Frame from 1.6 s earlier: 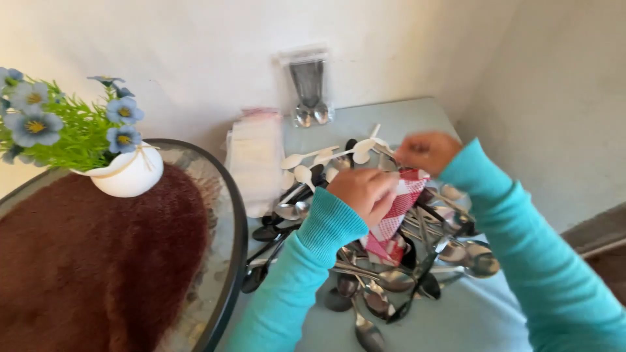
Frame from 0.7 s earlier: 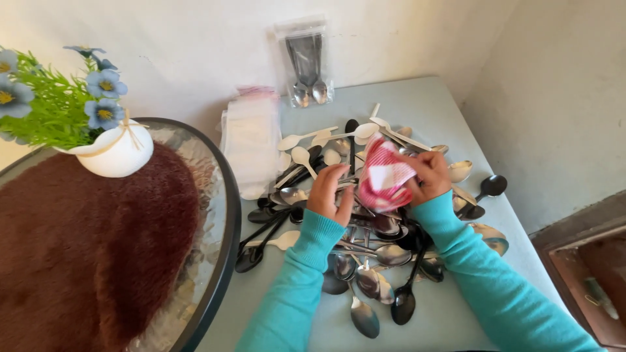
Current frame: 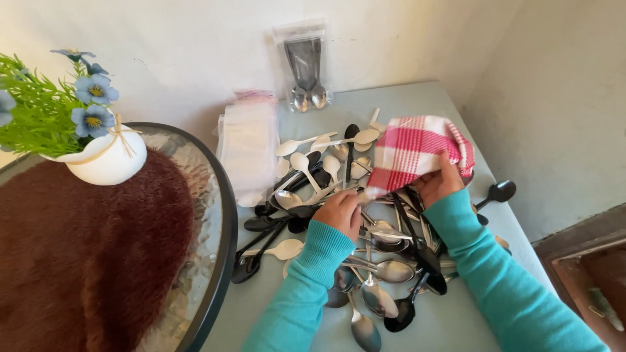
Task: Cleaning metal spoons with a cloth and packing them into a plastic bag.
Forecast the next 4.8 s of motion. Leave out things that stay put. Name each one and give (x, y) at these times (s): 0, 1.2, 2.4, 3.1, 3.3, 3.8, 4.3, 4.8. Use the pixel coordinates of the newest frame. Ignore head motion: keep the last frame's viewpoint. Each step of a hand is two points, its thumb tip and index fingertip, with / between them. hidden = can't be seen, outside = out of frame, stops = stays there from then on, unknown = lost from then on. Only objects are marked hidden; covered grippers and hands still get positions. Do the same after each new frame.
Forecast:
metal spoon: hidden hidden hidden (342, 182) (317, 180) (319, 178) hidden hidden
left hand: (360, 208)/(360, 203) (356, 220)/(367, 210) (347, 229)/(361, 215) (351, 191)/(355, 190) (316, 176)/(326, 174) (339, 189)/(333, 195) (363, 227)/(353, 227) (359, 229)/(346, 234)

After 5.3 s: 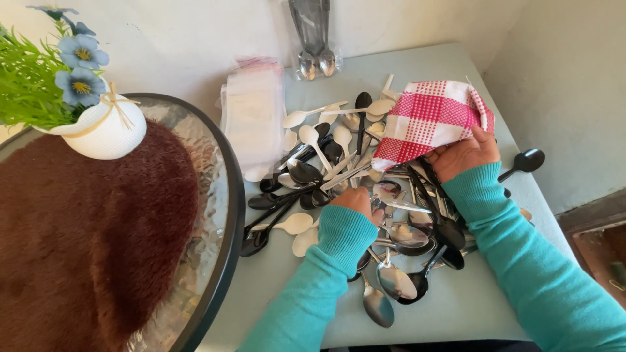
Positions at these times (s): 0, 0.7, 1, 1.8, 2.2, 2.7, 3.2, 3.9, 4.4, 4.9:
red and white checkered cloth: (433, 118) (439, 118) (423, 132) (428, 149) (477, 120) (373, 186) (397, 185) (420, 163) (415, 168) (421, 164)
metal spoon: hidden (297, 163) (297, 170) (361, 188) (350, 179) hidden hidden hidden hidden hidden
long metal spoon: (379, 197) (352, 163) (357, 159) (379, 203) (365, 181) hidden hidden hidden hidden hidden
left hand: (380, 210)/(362, 208) (335, 151)/(326, 160) (337, 152)/(327, 161) (376, 175)/(391, 211) (364, 172)/(382, 176) (462, 160)/(481, 177) (397, 194)/(399, 208) (394, 205)/(398, 211) (392, 187)/(399, 184) (395, 191)/(401, 187)
right hand: (478, 124)/(451, 118) (458, 122)/(452, 112) (408, 165)/(414, 139) (402, 165)/(418, 149) (466, 133)/(488, 117) (382, 202)/(379, 159) (399, 173)/(403, 160) (442, 147)/(437, 144) (416, 156)/(425, 150) (426, 153)/(441, 142)

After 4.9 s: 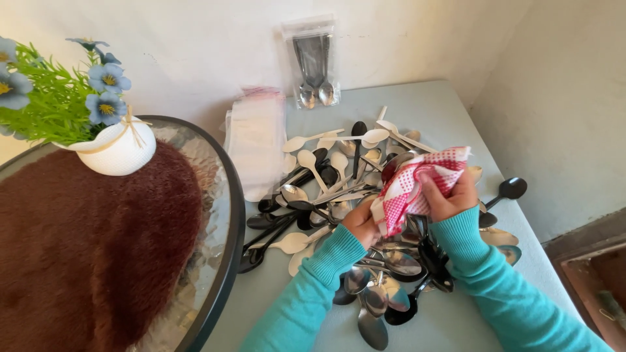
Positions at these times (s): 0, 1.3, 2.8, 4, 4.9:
red and white checkered cloth: (413, 186) (394, 203) (421, 190) (419, 190) (401, 203)
metal spoon: hidden (386, 170) (395, 179) (395, 183) (396, 171)
right hand: (417, 176)/(430, 166) (392, 195)/(398, 186) (437, 173)/(443, 169) (434, 171)/(439, 168) (407, 184)/(410, 179)

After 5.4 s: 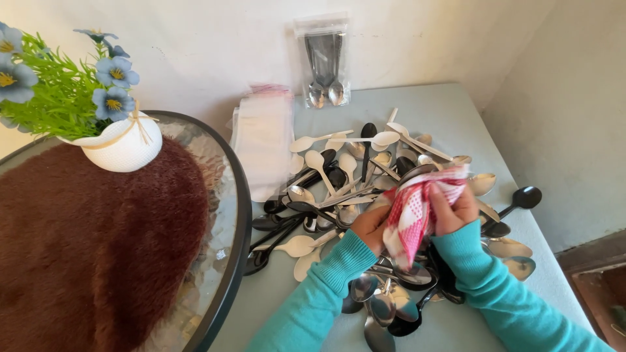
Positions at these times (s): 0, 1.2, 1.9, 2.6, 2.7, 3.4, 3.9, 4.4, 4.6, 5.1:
red and white checkered cloth: (416, 205) (420, 198) (424, 199) (405, 209) (401, 209) (428, 196) (423, 193) (416, 199) (425, 191) (418, 196)
metal spoon: (411, 178) (396, 185) (397, 180) (397, 176) (396, 175) (403, 186) (398, 181) (400, 177) (399, 181) (398, 182)
left hand: (400, 214)/(408, 219) (397, 209)/(401, 211) (409, 223)/(409, 235) (404, 221)/(405, 225) (404, 221)/(404, 228) (410, 224)/(408, 236) (403, 223)/(404, 226) (404, 220)/(406, 226) (398, 221)/(402, 227) (400, 217)/(402, 222)
right hand: (425, 187)/(429, 181) (443, 179)/(443, 176) (442, 174)/(443, 170) (409, 189)/(412, 186) (408, 192)/(410, 188) (449, 172)/(452, 169) (435, 169)/(437, 166) (423, 180)/(423, 176) (441, 169)/(442, 164) (424, 173)/(428, 169)

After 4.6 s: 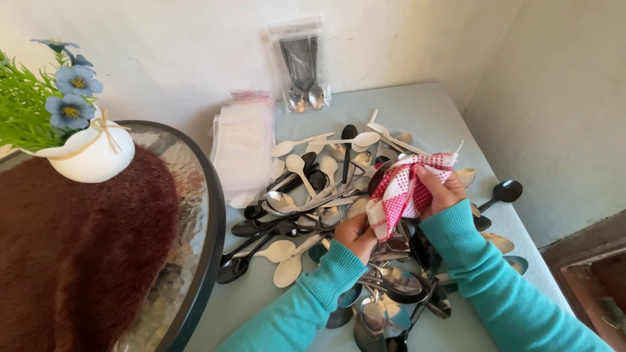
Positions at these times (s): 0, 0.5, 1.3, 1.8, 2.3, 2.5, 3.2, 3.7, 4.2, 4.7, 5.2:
red and white checkered cloth: (403, 190) (397, 195) (405, 195) (389, 205) (402, 193) (378, 221) (380, 220) (377, 222) (383, 214) (406, 195) (397, 203)
metal spoon: (378, 181) (377, 182) (375, 198) (376, 176) (379, 183) (376, 176) (376, 176) (372, 176) (377, 175) (381, 187) (381, 182)
long metal spoon: hidden hidden hidden (402, 168) (421, 168) (402, 169) (401, 166) (394, 166) (408, 160) (430, 157) (418, 158)
right hand: (418, 167)/(419, 162) (402, 172)/(406, 167) (415, 169)/(417, 165) (393, 187)/(394, 178) (413, 171)/(414, 166) (373, 203)/(378, 191) (376, 197)/(377, 194) (371, 198)/(373, 197) (378, 193)/(382, 191) (416, 167)/(418, 173) (399, 176)/(400, 181)

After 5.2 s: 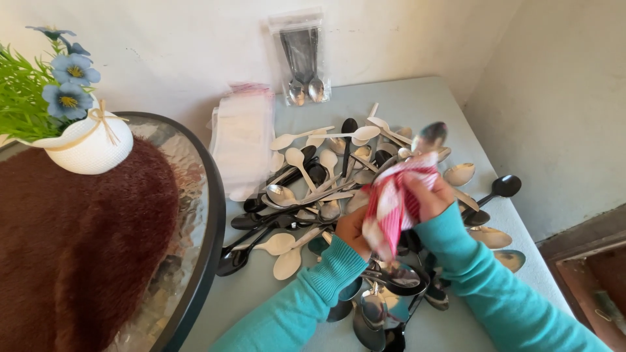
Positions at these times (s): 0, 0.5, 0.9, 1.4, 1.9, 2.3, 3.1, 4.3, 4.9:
red and white checkered cloth: (397, 199) (445, 164) (428, 188) (404, 192) (388, 196) (380, 212) (454, 161) (481, 164) (492, 157)
metal spoon: (381, 178) (387, 203) (379, 217) (369, 183) (359, 178) (370, 178) (370, 198) (386, 208) (384, 208)
long metal spoon: (419, 154) (405, 204) (389, 220) (402, 204) (415, 187) (428, 171) (406, 199) stops
left hand: (382, 221)/(386, 225) (385, 225)/(378, 243) (389, 228)/(388, 234) (388, 217)/(381, 201) (384, 212)/(375, 204) (393, 207)/(382, 215) (388, 217)/(381, 227) (393, 226)/(380, 239) (394, 225)/(381, 238)
right hand: (399, 172)/(400, 177) (460, 147)/(451, 151) (451, 158)/(444, 159) (418, 158)/(422, 160) (400, 170)/(401, 170) (388, 181)/(387, 185) (484, 139)/(466, 144) (436, 160)/(448, 152) (436, 152)/(472, 146)

